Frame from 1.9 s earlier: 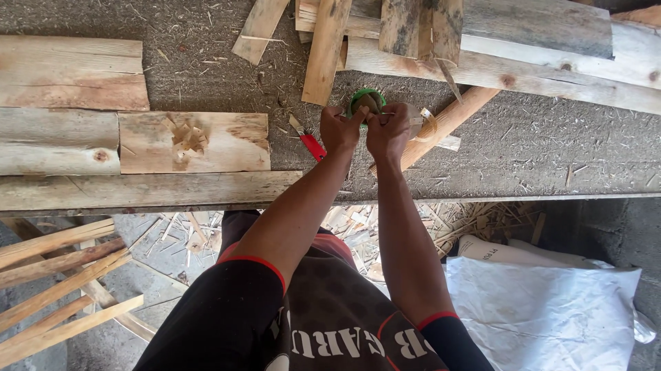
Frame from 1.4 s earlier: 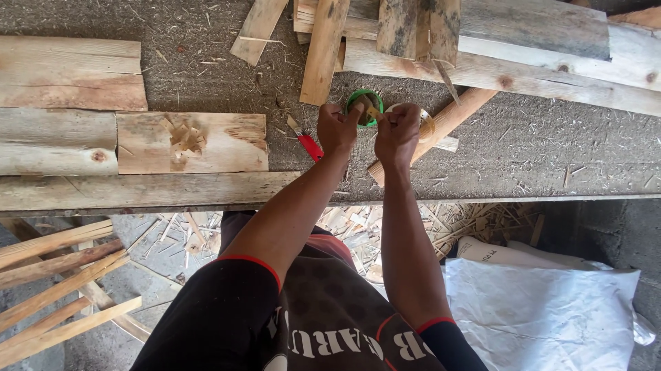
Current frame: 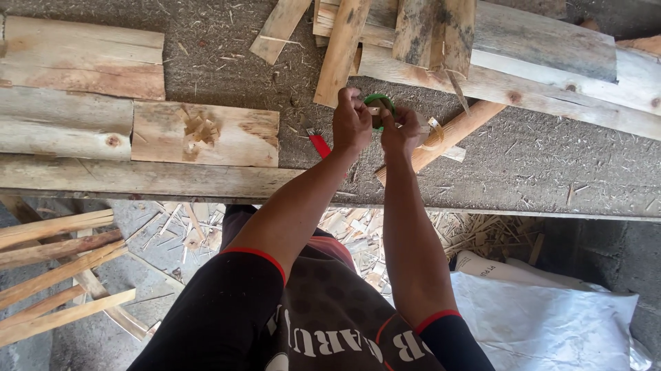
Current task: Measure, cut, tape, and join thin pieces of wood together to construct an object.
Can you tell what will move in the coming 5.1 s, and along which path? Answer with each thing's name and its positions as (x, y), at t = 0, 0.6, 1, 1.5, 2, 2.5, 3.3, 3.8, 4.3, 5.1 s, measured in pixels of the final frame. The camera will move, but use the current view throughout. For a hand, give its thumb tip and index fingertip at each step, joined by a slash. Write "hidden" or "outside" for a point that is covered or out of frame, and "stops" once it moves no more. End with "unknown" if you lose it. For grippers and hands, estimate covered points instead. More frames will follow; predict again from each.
short brown paper tape strip: (374, 110) (281, 170) (217, 181) (169, 183) (176, 154) (160, 153) (162, 153) (156, 156) (157, 158) (162, 155)
left hand: (366, 108)/(355, 91) (285, 164)/(272, 148) (236, 173)/(222, 158) (197, 176)/(182, 161) (188, 180)/(169, 153) (190, 181)/(176, 152) (203, 178)/(190, 148) (201, 178)/(192, 150) (198, 182)/(187, 153) (198, 185)/(178, 155)
right hand: (385, 111)/(393, 111) (303, 168)/(304, 167) (251, 173)/(255, 174) (218, 173)/(224, 179) (213, 151)/(222, 154) (217, 150)/(225, 153) (214, 152)/(223, 156) (217, 177)/(197, 150) (225, 182)/(209, 150) (237, 179)/(221, 149)

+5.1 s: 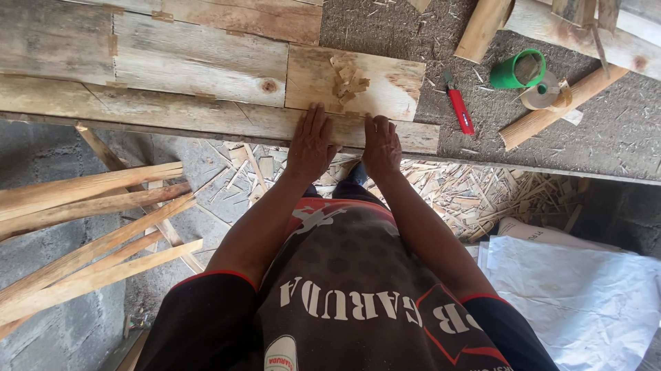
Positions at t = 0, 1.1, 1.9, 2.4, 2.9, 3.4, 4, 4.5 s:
small brown paper tape piece: hidden hidden (361, 93) (369, 128) (370, 127) (384, 138) (409, 128) (383, 91)
left hand: (341, 147)/(329, 115) (316, 137)/(290, 101) (314, 138)/(292, 105) (314, 136)/(291, 102) (308, 131)/(289, 103) (387, 134)/(388, 131) (419, 128)/(416, 127) (327, 148)/(324, 144)
right hand: (374, 145)/(367, 114) (359, 133)/(364, 104) (350, 106)/(352, 108) (360, 125)/(363, 124) (371, 140)/(374, 137) (402, 146)/(404, 142) (434, 127)/(433, 124) (401, 90)/(390, 83)

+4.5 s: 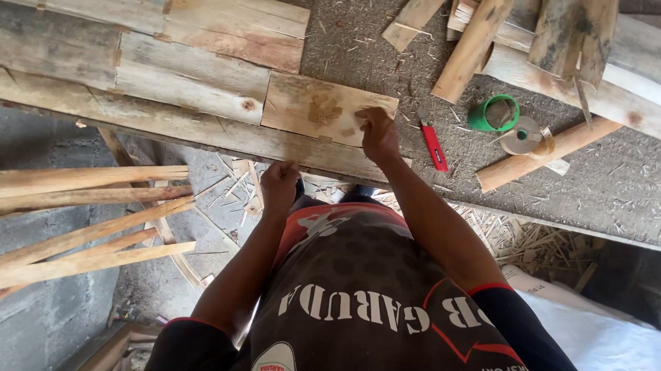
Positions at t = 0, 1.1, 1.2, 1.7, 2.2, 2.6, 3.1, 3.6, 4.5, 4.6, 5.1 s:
small brown paper tape piece: (360, 121) hidden hidden hidden hidden (329, 144) stops
short brown paper tape strip: hidden (320, 117) (320, 117) (331, 120) (364, 127) (443, 133) (487, 133) (480, 138) (494, 135) (492, 135) (485, 131)
left hand: (295, 168)/(294, 165) (292, 140)/(297, 147) (304, 126)/(312, 132) (326, 120)/(326, 111) (363, 124)/(360, 109) (440, 131)/(443, 120) (476, 123)/(477, 114) (484, 131)/(454, 130) (489, 126)/(476, 115) (486, 130)/(475, 116) (482, 125)/(484, 106)
right hand: (367, 121)/(357, 115) (331, 110)/(329, 111) (332, 110)/(330, 111) (337, 124)/(331, 118) (370, 128)/(370, 127) (449, 137)/(448, 135) (496, 138)/(509, 132) (491, 138)/(507, 137) (504, 138)/(523, 132) (502, 138)/(520, 133) (488, 133)/(509, 131)

